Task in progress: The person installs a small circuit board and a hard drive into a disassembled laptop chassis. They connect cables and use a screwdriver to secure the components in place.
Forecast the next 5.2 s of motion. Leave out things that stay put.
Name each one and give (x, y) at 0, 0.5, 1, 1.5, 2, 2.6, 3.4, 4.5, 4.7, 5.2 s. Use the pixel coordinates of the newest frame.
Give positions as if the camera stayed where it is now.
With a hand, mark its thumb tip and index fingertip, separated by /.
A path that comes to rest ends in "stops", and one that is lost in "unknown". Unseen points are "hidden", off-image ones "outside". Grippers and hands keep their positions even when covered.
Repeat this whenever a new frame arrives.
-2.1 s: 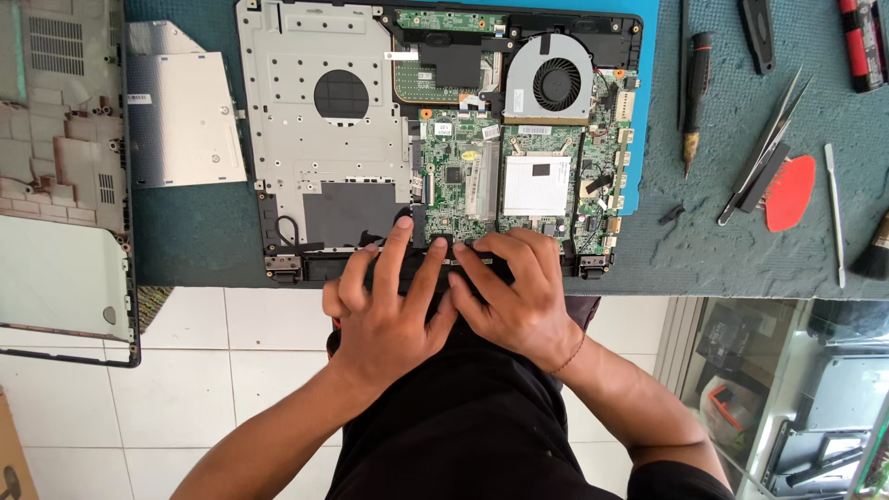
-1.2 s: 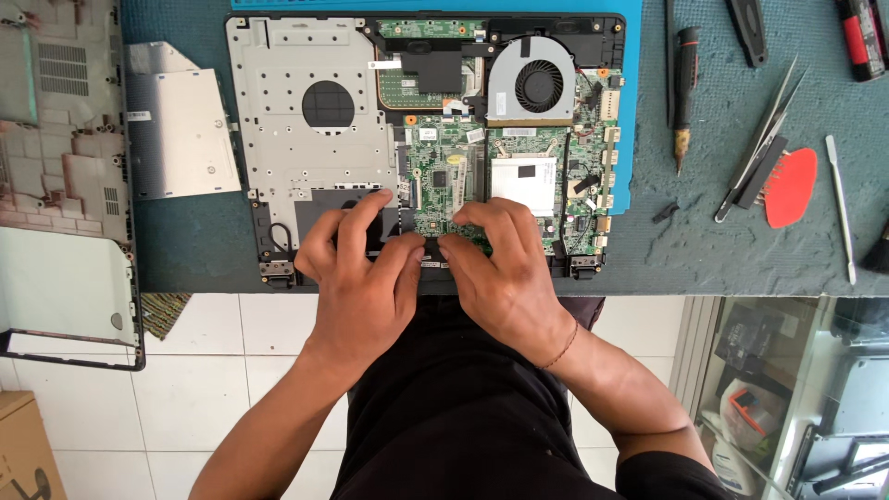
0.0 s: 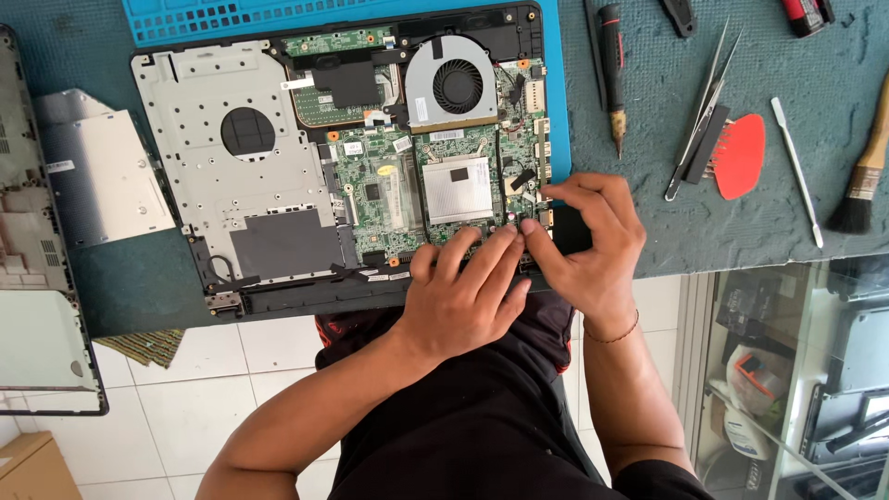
right hand: (526, 211)/(547, 189) (539, 207)/(537, 175) (540, 206)/(529, 179) (553, 185)/(533, 180) (557, 196)/(531, 182) (558, 181)/(534, 182) (515, 94)/(517, 95) (511, 111)/(510, 102) (539, 98)/(521, 90) (526, 97)/(519, 93)

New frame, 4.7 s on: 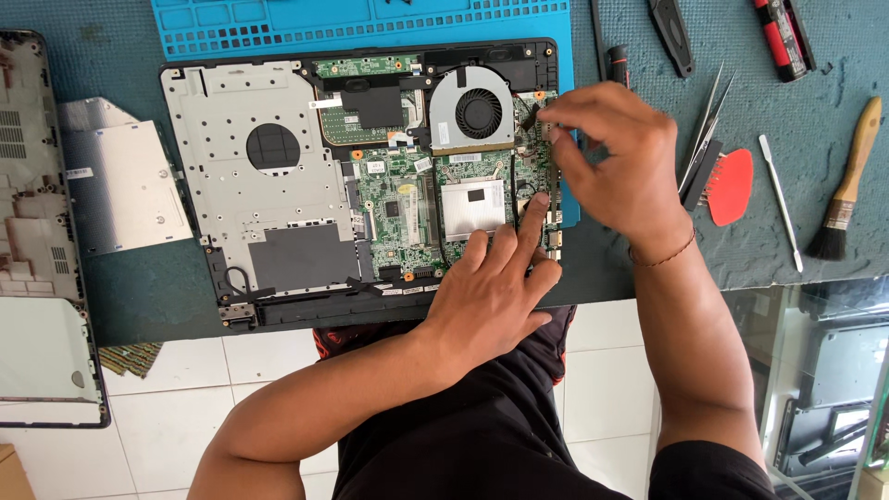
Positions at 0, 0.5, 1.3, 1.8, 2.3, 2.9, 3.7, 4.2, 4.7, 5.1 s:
left hand: (542, 311)/(534, 267) (540, 311)/(534, 265) (540, 311)/(533, 266) (540, 310)/(533, 267) (540, 311)/(533, 267) (540, 310)/(533, 265) (549, 322)/(534, 260) (508, 135)/(496, 144) (512, 133)/(504, 140) (517, 132)/(512, 131)
right hand: (556, 125)/(541, 117) (542, 122)/(536, 119) (538, 132)/(536, 119) (536, 124)/(531, 113) (538, 148)/(542, 129) (541, 150)/(534, 123) (542, 149)/(529, 130) (535, 131)/(538, 128) stops

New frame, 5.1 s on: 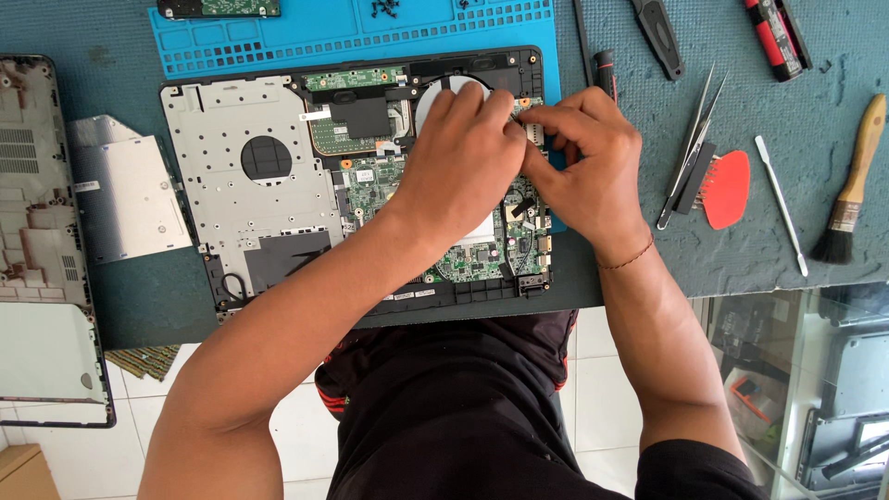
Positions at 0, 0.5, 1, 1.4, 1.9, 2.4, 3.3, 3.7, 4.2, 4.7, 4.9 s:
small strip of black tape: hidden hidden hidden (521, 127) (525, 126) (532, 109) (514, 132) (523, 125) (639, 219) (663, 258) (663, 258)
left hand: (506, 138)/(501, 137) (507, 166)/(493, 145) (518, 192)/(497, 132) (515, 196)/(501, 136) (528, 198)/(508, 134) (538, 200)/(505, 144) (326, 257)/(314, 236) (260, 278)/(255, 267) (214, 282)/(194, 260) (196, 326)/(181, 288) (196, 325)/(183, 290)
right hand: (526, 134)/(521, 116) (523, 137)/(519, 119) (527, 138)/(519, 124) (531, 134)/(529, 134) (555, 154)/(520, 136) (555, 118)/(526, 106) (515, 134)/(518, 119) (541, 109)/(540, 123) (684, 200)/(678, 206) (738, 241)/(727, 235) (684, 222)/(679, 221)

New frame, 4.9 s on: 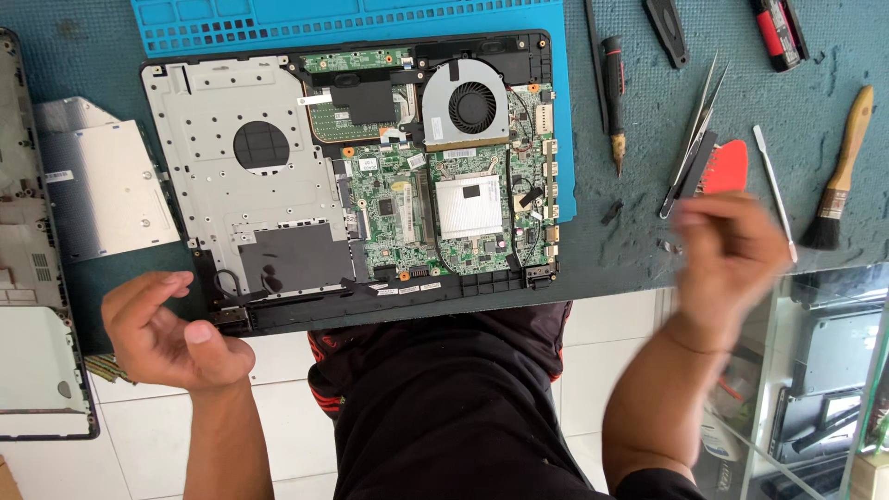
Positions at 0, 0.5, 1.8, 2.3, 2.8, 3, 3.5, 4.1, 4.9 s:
left hand: (190, 325)/(173, 286) (200, 316)/(185, 283) (207, 330)/(203, 291) (224, 328)/(209, 290) (225, 324)/(213, 289) (226, 324)/(214, 288) (227, 323)/(216, 290) (224, 299)/(209, 274) (194, 292)/(196, 302)
right hand: (689, 210)/(685, 209) (557, 190)/(546, 189) (578, 193)/(575, 184) (538, 192)/(533, 181) (538, 192)/(534, 180) (537, 192)/(533, 182) (541, 194)/(541, 178) (569, 179)/(571, 168) (546, 171)/(554, 170)

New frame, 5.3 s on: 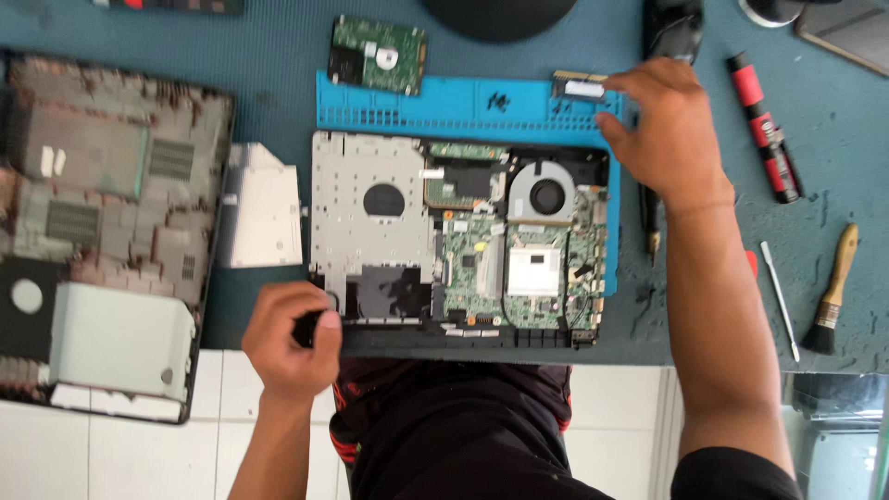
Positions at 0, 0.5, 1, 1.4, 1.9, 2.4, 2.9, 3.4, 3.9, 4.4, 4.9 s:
blue RAM module (small circuit board): (581, 87) (573, 86) (582, 77) (473, 274) (418, 269) (411, 279) (439, 313) (427, 311) (426, 305) (435, 291) (450, 286)
left hand: (328, 312)/(328, 305) (410, 277)/(407, 281) (419, 284)/(418, 283) (460, 280)/(460, 227) (400, 282)/(406, 267) (397, 295)/(394, 279) (419, 296)/(423, 303) (408, 302)/(418, 300) (419, 304)/(419, 294) (428, 299)/(430, 274) (441, 294)/(450, 268)
right hand: (602, 119)/(605, 84) (619, 92)/(615, 104) (599, 71)/(616, 87) (496, 268)/(499, 268) (498, 254)/(474, 257) (496, 264)/(465, 271) (504, 249)/(465, 256) (507, 248)/(469, 240) (504, 247)/(468, 241) (487, 267)/(479, 253) (478, 268)/(483, 255)

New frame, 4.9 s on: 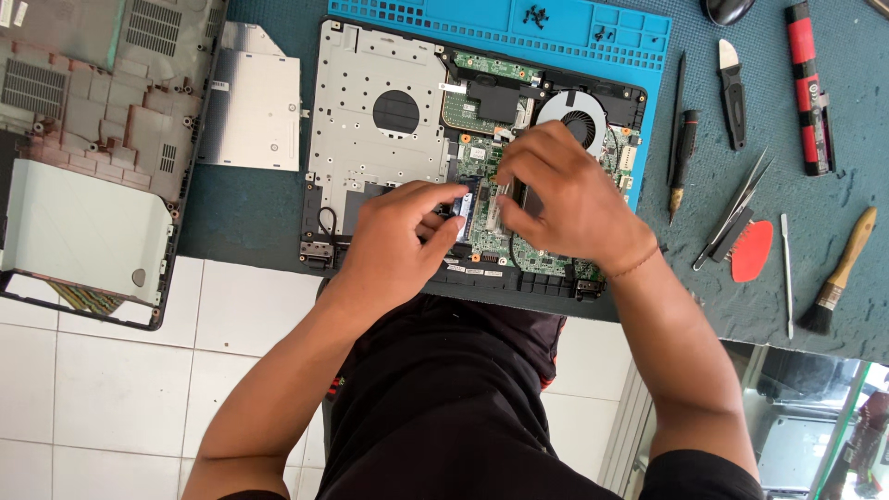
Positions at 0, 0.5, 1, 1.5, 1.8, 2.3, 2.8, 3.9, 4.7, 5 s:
blue RAM module (small circuit board): (464, 211) (484, 201) (493, 204) (494, 204) (498, 205) stops
left hand: (452, 220)/(467, 192) (473, 211)/(488, 178) (482, 213)/(499, 183) (482, 212)/(498, 180) (486, 212)/(500, 179) (488, 206)/(505, 176) (490, 205)/(504, 175) (490, 199)/(505, 171) (485, 199)/(494, 200) (484, 195)/(493, 203)
right hand: (495, 198)/(502, 184) (518, 209)/(513, 199) (508, 219)/(516, 199) stops

